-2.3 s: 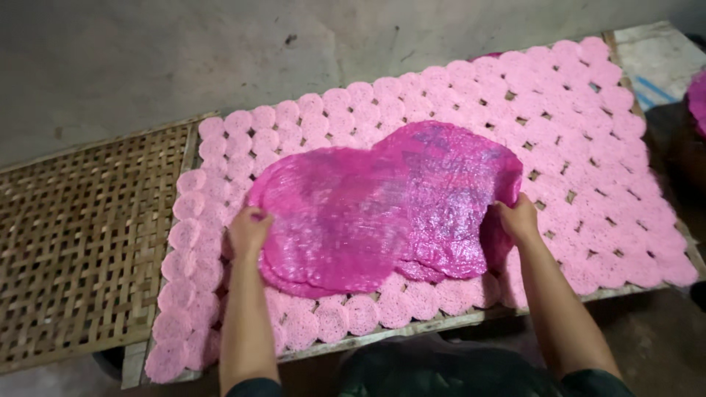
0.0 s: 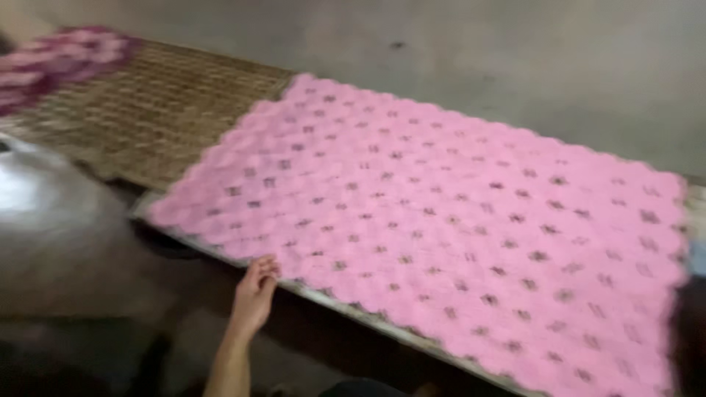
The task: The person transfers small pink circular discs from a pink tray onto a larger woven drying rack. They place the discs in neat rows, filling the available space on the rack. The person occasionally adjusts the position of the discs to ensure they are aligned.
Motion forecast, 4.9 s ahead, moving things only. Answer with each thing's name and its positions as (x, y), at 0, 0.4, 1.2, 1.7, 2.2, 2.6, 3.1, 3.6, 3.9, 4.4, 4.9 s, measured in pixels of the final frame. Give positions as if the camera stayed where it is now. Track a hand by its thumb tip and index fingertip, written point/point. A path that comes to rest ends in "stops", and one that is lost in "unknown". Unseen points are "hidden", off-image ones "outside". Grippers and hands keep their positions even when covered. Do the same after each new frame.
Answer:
round purple plastic sheet: (97, 46) (97, 46) (97, 46) (97, 46) (97, 46) (97, 46) (97, 46) (108, 50) (129, 67) (187, 155) (187, 155)
pink disc: hidden hidden hidden hidden hidden hidden hidden hidden hidden (78, 29) (89, 39)
pink disc: hidden hidden (100, 39) (100, 39) (100, 39) (100, 39) (100, 39) (109, 38) (113, 39) (142, 70) (142, 70)
pink disc: hidden hidden (105, 28) (105, 28) (105, 28) (105, 28) (105, 28) (110, 25) (111, 29) (138, 57) (138, 57)
pink disc: hidden hidden (82, 22) (82, 22) (82, 22) (82, 22) (82, 22) (81, 16) (81, 26) (117, 68) (117, 68)
left hand: (273, 272)/(273, 257) (134, 282)/(140, 270) (39, 156)/(39, 150) (50, 127)/(48, 122) (87, 93)/(90, 81) (134, 81)/(138, 66) (90, 82)/(93, 65) (100, 62)/(106, 58) (96, 47)/(105, 47) (79, 48)/(77, 38) (84, 54)/(86, 50)

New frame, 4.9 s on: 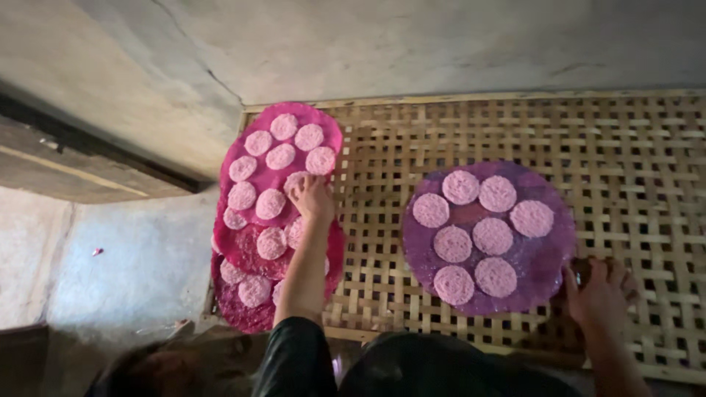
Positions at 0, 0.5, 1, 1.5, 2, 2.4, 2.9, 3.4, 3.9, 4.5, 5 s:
round magenta plastic sheet: (280, 163) (396, 173) (493, 203) (475, 205) stops
round red plastic sheet: (270, 245) (361, 249) (451, 288) (432, 260) stops
pink disc: (309, 137) (432, 136) (561, 203) (556, 203) (620, 192) outside outside stops
pink disc: (284, 126) (399, 141) (539, 169) (533, 166) (533, 166) (533, 166) (602, 141) outside outside stops
pink disc: (258, 142) (373, 163) (502, 165) (499, 160) (499, 160) (499, 160) (499, 160) (498, 152) (664, 159) outside outside
pink disc: (280, 157) (416, 168) (504, 198) (494, 195) (494, 195) (494, 195) (494, 195) (494, 195) (494, 195) (506, 200) (682, 207)
pink disc: (320, 161) (423, 196) (551, 241) stops
pink disc: (243, 168) (360, 193) (458, 180) (450, 176) stops
pink disc: (297, 184) (358, 203) (424, 224) (494, 246) stops
pink disc: (242, 195) (332, 201) (435, 207) (422, 205) stops
pink disc: (270, 203) (390, 218) (451, 241) (441, 240) stops
pink disc: (235, 218) (349, 215) (409, 225) stops
pink disc: (271, 243) (378, 258) (426, 276) stops
left hand: (328, 189)/(322, 179) (437, 216)/(440, 206) (551, 226)/(553, 201) (550, 203)/(541, 181) (646, 206)/(633, 189) (549, 163)/(539, 143) (624, 146)/(612, 134) (491, 147)/(480, 136) (658, 164)/(648, 159) (524, 194)/(516, 182) (625, 231)/(623, 208)
right hand: (565, 271)/(596, 262) (564, 270)/(592, 260) (690, 239)/outside outside outside outside outside outside (690, 174)/(670, 164) outside outside/(700, 193)

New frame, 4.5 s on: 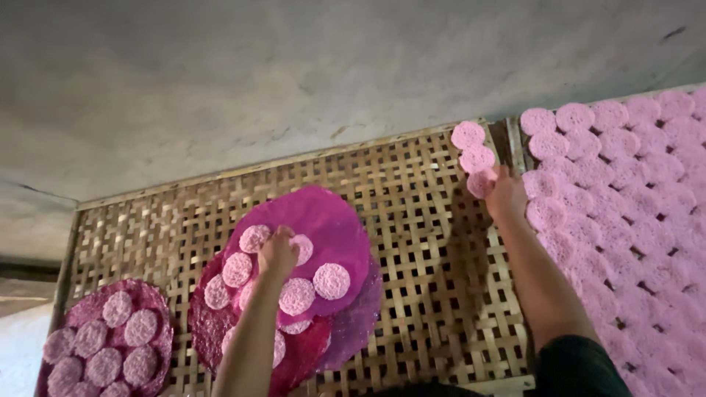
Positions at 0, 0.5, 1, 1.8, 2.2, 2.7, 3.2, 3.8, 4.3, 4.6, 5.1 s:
pink disc: (299, 249) (435, 222) (492, 212) (499, 211) stops
pink disc: (331, 281) (331, 281) (348, 283) (492, 240) (506, 239) stops
pink disc: (255, 238) (255, 238) (255, 238) (257, 232) (305, 229) (495, 266) (511, 269) stops
pink disc: (296, 297) (296, 297) (296, 297) (296, 297) (296, 297) (296, 297) (298, 312) (503, 301) (505, 313) stops
left hand: (296, 246)/(290, 235) (359, 265)/(354, 245) (352, 287)/(345, 283) (257, 237)/(238, 226) (308, 237)/(310, 235) (307, 287)/(300, 258) (302, 320)/(299, 310) (255, 271)/(234, 254) (237, 279)/(218, 265) (230, 280)/(219, 262) (228, 275)/(223, 262)
right hand: (489, 182)/(500, 166) (444, 213)/(439, 210) (455, 237)/(450, 226) (499, 244)/(507, 223) (392, 276)/(392, 273) (501, 274)/(505, 260) (397, 323)/(395, 314) (510, 310)/(517, 294) (448, 395)/outside (424, 383)/(422, 389) (410, 394)/(416, 396)

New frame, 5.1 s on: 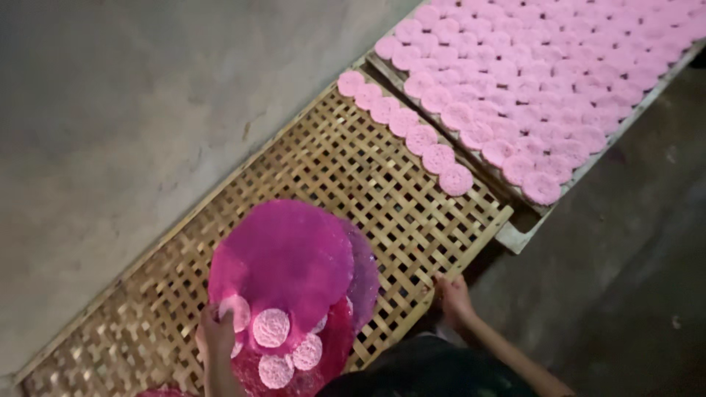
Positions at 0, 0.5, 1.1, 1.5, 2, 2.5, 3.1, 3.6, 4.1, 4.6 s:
round magenta plastic sheet: (281, 270) (281, 270) (281, 270) (281, 270) (281, 270) (281, 270) (284, 266) (324, 231) (485, 105) (485, 105)
pink disc: (233, 313) (443, 225) (480, 184) (480, 184) (479, 189) (478, 188) (478, 188) (478, 188) (478, 188) hidden
pink disc: (271, 328) (271, 328) (271, 328) (271, 328) (285, 324) (409, 249) (494, 193) (490, 193) (485, 194) hidden
pink disc: hidden hidden hidden hidden hidden hidden hidden hidden (279, 267) (328, 163)
left hand: (233, 307)/(219, 303) (424, 246)/(412, 225) (372, 259)/(367, 249) (332, 268)/(326, 262) (288, 308)/(269, 303) (418, 263)/(407, 247) (250, 270)/(213, 273) (320, 238)/(290, 221) (276, 271)/(254, 269) (277, 230)/(256, 227)
right hand: (439, 271)/(444, 272) (452, 221)/(445, 215) (465, 160)/(460, 143) (470, 153)/(468, 133) (486, 176)/(484, 165) (430, 236)/(418, 241) (491, 186)/(501, 167) (348, 191)/(345, 188) (345, 183)/(343, 177) (324, 160)/(320, 162)

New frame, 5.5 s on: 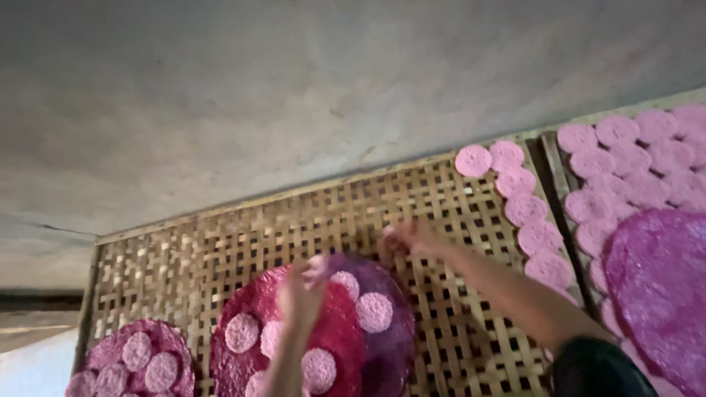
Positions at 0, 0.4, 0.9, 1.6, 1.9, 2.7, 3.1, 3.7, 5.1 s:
pink disc: (314, 270) (469, 191) (480, 192) stops
pink disc: (374, 312) (374, 312) (397, 297) (483, 215) (484, 224) stops
pink disc: (344, 286) (344, 286) (344, 286) (345, 287) (374, 277) (489, 251) (492, 258) stops
pink disc: (272, 339) (272, 339) (272, 339) (272, 339) (272, 339) (281, 333) (424, 311) (497, 290) (504, 290)
pink disc: (318, 369) (318, 369) (318, 369) (318, 369) (318, 369) (318, 369) (318, 369) (314, 372) (506, 325)
pink disc: (297, 393) (297, 393) (297, 393) (297, 393) (297, 393) (297, 393) (297, 393) hidden outside
left hand: (323, 272)/(318, 270) (364, 317)/(354, 288) (403, 307)/(395, 291) (337, 286)/(332, 272) (377, 295)/(373, 278) (283, 334)/(273, 325) (373, 381)/(362, 351) (319, 391)/(315, 362) outside
right hand: (404, 211)/(394, 230) (471, 192)/(472, 178) (428, 262)/(428, 283) (493, 215)/(496, 199) (459, 248)/(447, 249) (498, 258)/(502, 240) (434, 316)/(432, 300) (500, 297)/(516, 279) (412, 388)/(397, 390)

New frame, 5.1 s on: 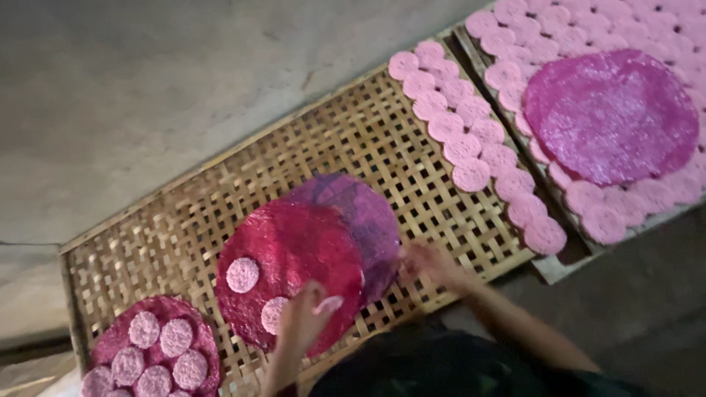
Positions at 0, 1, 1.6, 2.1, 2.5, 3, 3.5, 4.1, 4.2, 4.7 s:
round red plastic sheet: (289, 278) (289, 278) (289, 278) (289, 278) (289, 278) (292, 277) (369, 233) (534, 140) stops
pink disc: (328, 305) (486, 194) stops
pink disc: (243, 275) (304, 246) (493, 221) stops
pink disc: (276, 315) (276, 315) (284, 306) (415, 270) (513, 242) (500, 239) stops
pink disc: hidden hidden hidden hidden hidden hidden (286, 235) (283, 242) (282, 240) (396, 216)
left hand: (333, 304)/(323, 294) (311, 256)/(300, 242) (281, 312)/(267, 297) (410, 288)/(400, 264) (364, 262)/(356, 246) (307, 282)/(276, 271) (285, 262)/(268, 256) (283, 246)/(274, 243) (281, 244)/(271, 237) (373, 240)/(359, 221)
right hand: (415, 233)/(404, 245) (424, 228)/(424, 226) (503, 222)/(506, 207) (439, 255)/(418, 257) (516, 242)/(528, 223) (331, 239)/(337, 226) (460, 120)/(467, 117) (352, 234)/(348, 228) (344, 252)/(340, 247) (405, 210)/(395, 205)

